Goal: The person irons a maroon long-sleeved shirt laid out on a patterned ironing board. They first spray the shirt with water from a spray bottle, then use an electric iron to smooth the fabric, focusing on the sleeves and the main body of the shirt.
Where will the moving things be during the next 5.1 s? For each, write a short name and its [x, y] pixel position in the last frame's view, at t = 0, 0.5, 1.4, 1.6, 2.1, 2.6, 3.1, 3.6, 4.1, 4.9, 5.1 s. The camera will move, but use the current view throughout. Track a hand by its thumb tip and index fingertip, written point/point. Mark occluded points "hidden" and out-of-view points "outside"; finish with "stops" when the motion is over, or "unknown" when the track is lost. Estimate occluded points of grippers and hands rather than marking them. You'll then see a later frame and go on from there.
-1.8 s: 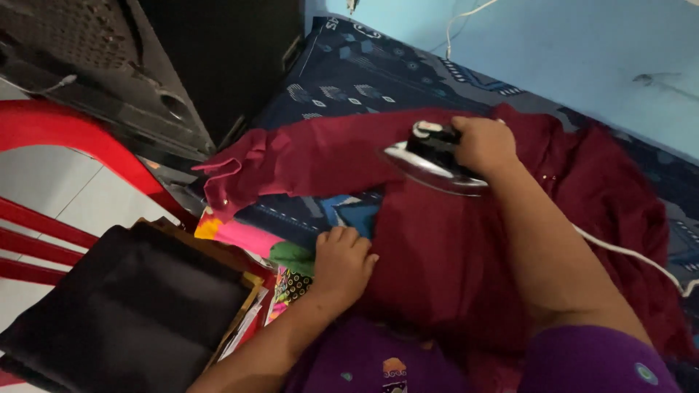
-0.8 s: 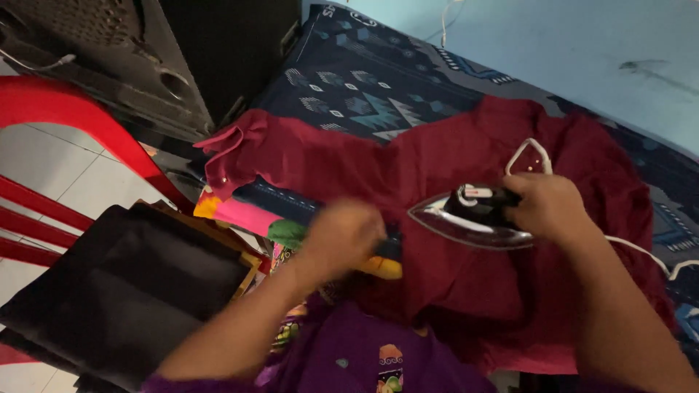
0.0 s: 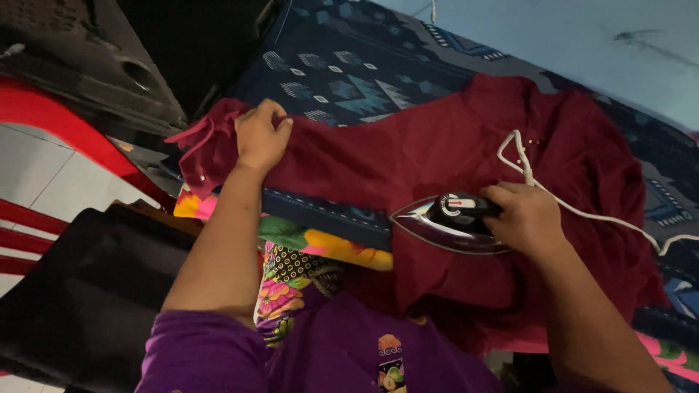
black and silver electric iron: [453, 224] [453, 201] [381, 149] [422, 160] [382, 140] [369, 148] [441, 205] [359, 185] [321, 176] [345, 155] [373, 145]
maroon long-sleeved shirt: [470, 180] [470, 156] [445, 200] [461, 201] [439, 200] [434, 210] [452, 254] [432, 233] [425, 224] [427, 201] [432, 192]
left hand: [290, 123]/[282, 117] [290, 129]/[281, 130] [283, 125]/[276, 129] [284, 121]/[278, 126] [284, 123]/[276, 126] [231, 170]/[206, 168] [202, 166]/[186, 165] [159, 200]/[143, 203] [232, 145]/[230, 138] [255, 138]/[251, 137] [257, 140]/[250, 138]
right hand: [487, 221]/[487, 197] [480, 194]/[476, 170] [404, 133]/[402, 117] [444, 146]/[444, 126] [395, 128]/[398, 111] [379, 134]/[388, 115] [465, 195]/[463, 169] [377, 171]/[373, 146] [341, 162]/[337, 146] [362, 139]/[357, 117] [390, 132]/[386, 107]

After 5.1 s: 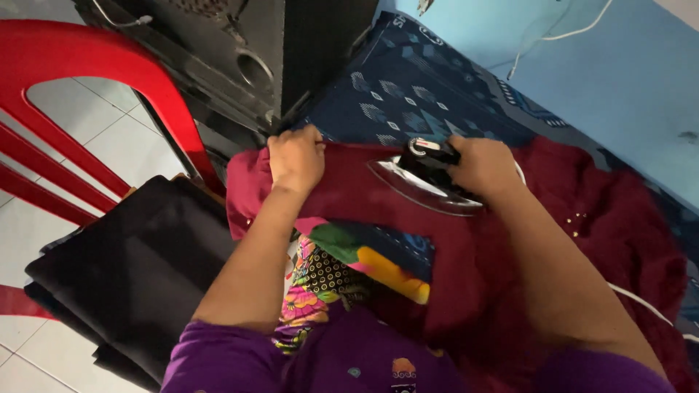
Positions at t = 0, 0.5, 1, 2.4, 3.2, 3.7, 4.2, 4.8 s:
black and silver electric iron: [428, 178] [384, 153] [377, 163] [351, 191] [381, 172] [372, 167] [407, 167] [465, 179]
maroon long-sleeved shirt: [475, 235] [537, 233] [540, 237] [553, 265] [537, 245] [540, 249] [550, 269] [550, 269]
left hand: [319, 147]/[314, 145] [348, 177]/[342, 175] [353, 222]/[352, 213] [258, 185]/[244, 178] [293, 153]/[289, 152] [287, 148]/[283, 146] [366, 160]/[344, 132] [394, 182]/[364, 153]
right hand: [449, 169]/[449, 146] [406, 143]/[403, 130] [401, 147]/[398, 139] [375, 178]/[371, 161] [405, 157]/[403, 147] [398, 151]/[394, 143] [422, 151]/[424, 142] [489, 168]/[486, 152]

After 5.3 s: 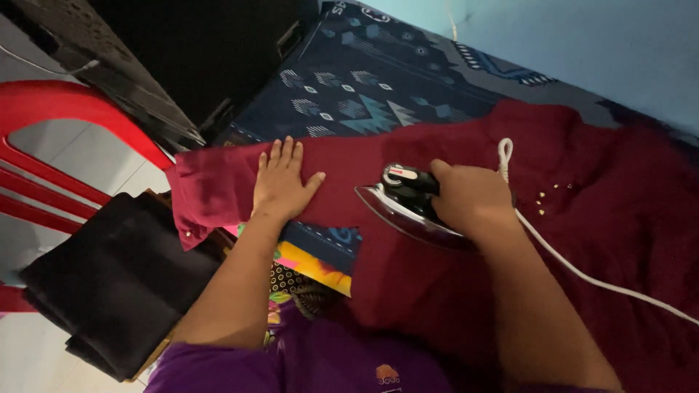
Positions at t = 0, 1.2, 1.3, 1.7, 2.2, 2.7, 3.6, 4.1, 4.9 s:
black and silver electric iron: [415, 205] [413, 214] [412, 213] [382, 205] [291, 202] [319, 200] [298, 167] [305, 190] [326, 160]
maroon long-sleeved shirt: [464, 257] [464, 257] [464, 257] [397, 261] [364, 278] [144, 291] stops
left hand: [323, 173]/[298, 146] [249, 215]/[232, 194] [214, 213]/[192, 196] [209, 198]/[193, 191] [203, 184]/[198, 181] [214, 236]/[206, 229] [289, 246]/[281, 222] [279, 253]/[257, 221] [281, 165]/[239, 138]
right hand: [437, 199]/[440, 183] [432, 197]/[430, 173] [432, 197]/[428, 173] [406, 184]/[400, 170] [308, 177]/[305, 166] [337, 170]/[335, 163] [316, 142]/[316, 132] [321, 171]/[327, 155] [346, 133]/[346, 126]

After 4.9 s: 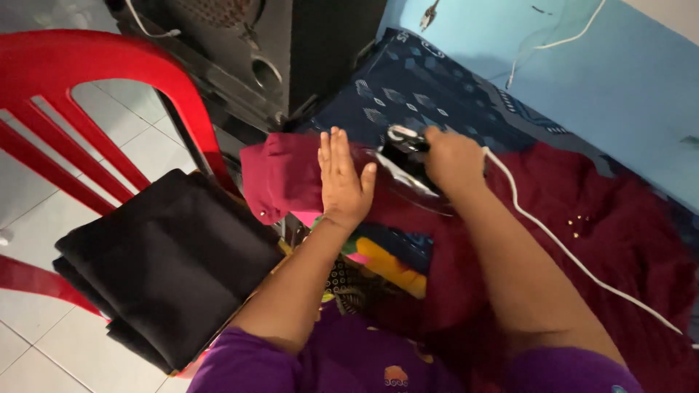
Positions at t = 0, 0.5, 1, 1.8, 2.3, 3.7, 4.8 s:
black and silver electric iron: [406, 167] [431, 170] [469, 200] [480, 265] [456, 171] [477, 265] [496, 200]
maroon long-sleeved shirt: [524, 235] [524, 235] [524, 235] [524, 235] [511, 206] [502, 215] [497, 242]
left hand: [372, 165]/[341, 134] [394, 180]/[367, 155] [392, 180]/[366, 153] [355, 154]/[347, 137] [334, 145]/[327, 142] [329, 134]/[324, 134] [440, 195]/[428, 169]
right hand: [432, 146]/[434, 140] [453, 157]/[460, 148] [498, 190]/[509, 186] [513, 266]/[523, 254] [480, 160]/[491, 159] [513, 262]/[515, 245] [528, 189]/[534, 189]

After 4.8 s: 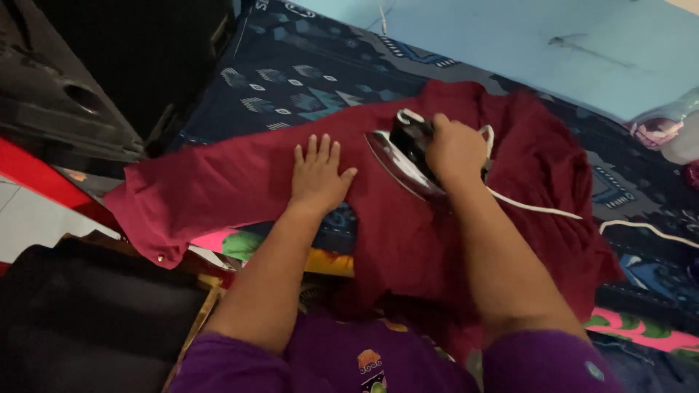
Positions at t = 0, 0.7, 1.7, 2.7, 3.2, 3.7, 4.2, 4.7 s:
black and silver electric iron: [410, 156] [450, 225] [516, 278] [457, 185] [556, 241] [525, 173] [507, 148] [506, 125]
maroon long-sleeved shirt: [410, 213] [410, 213] [410, 213] [410, 213] [410, 213] [410, 213] [425, 183] [426, 178]
left hand: [355, 170]/[336, 146] [354, 170]/[334, 143] [333, 163]/[327, 141] [395, 176]/[375, 147] [399, 156]/[374, 134] [363, 129]/[343, 110] [345, 124]/[332, 117] [339, 116]/[331, 119]
right hand: [435, 136]/[440, 134] [480, 216]/[486, 203] [554, 276]/[553, 257] [483, 174]/[486, 168] [576, 228]/[592, 222] [552, 160]/[560, 164] [527, 134]/[536, 129] [522, 110]/[532, 108]

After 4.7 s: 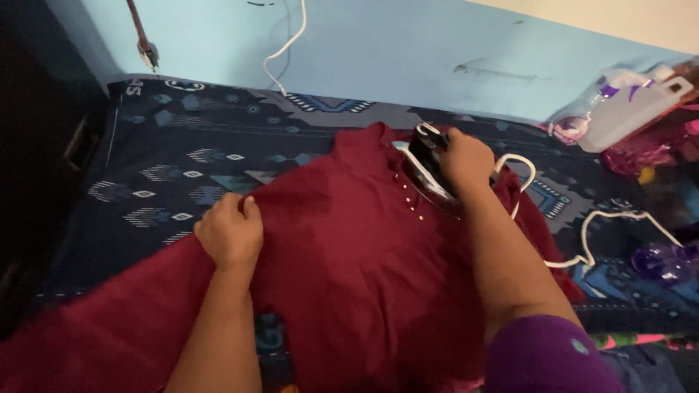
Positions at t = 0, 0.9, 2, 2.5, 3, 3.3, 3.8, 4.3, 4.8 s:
black and silver electric iron: [430, 167] [429, 157] [375, 143] [391, 138] [445, 195] [440, 158] [450, 207] [425, 167] [449, 210]
maroon long-sleeved shirt: [360, 251] [353, 254] [345, 247] [344, 245] [355, 242] [354, 245] [359, 250] [352, 250] [349, 249]
left hand: [249, 202]/[241, 206] [246, 203]/[238, 204] [242, 203]/[235, 211] [242, 202]/[234, 210] [241, 204]/[234, 210] [240, 203]/[232, 208] [240, 201]/[233, 206] [237, 199]/[229, 204] [228, 200]/[221, 208]
right hand: [441, 151]/[451, 147] [438, 140]/[451, 134] [393, 127]/[396, 119] [411, 122]/[414, 116] [465, 182]/[471, 172] [463, 146]/[468, 143] [469, 191]/[476, 184] [441, 156]/[450, 149] [470, 194]/[480, 187]

